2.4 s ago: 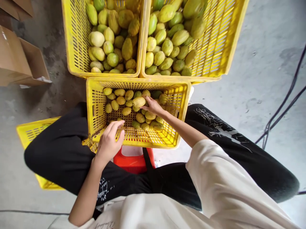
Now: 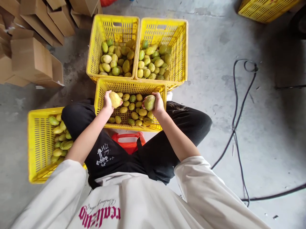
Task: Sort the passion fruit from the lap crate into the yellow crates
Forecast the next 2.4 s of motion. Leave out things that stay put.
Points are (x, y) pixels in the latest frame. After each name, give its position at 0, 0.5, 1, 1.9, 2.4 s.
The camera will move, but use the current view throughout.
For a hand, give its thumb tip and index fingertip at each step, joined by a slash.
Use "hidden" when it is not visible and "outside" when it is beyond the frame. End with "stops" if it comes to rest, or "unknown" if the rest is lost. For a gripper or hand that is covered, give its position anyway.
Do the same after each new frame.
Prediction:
yellow passion fruit: (115, 100) (118, 102) (118, 104) (120, 106) (118, 105)
left hand: (110, 85)/(116, 91) (116, 90)/(117, 93) unknown

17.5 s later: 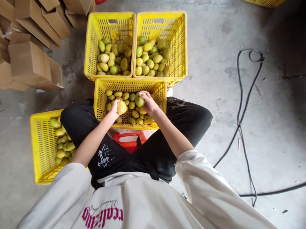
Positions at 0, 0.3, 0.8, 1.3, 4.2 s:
right hand: (135, 90)/(142, 93) (141, 87)/(143, 93) (138, 92)/(147, 93) (140, 90)/(142, 91) (136, 93)/(140, 94)

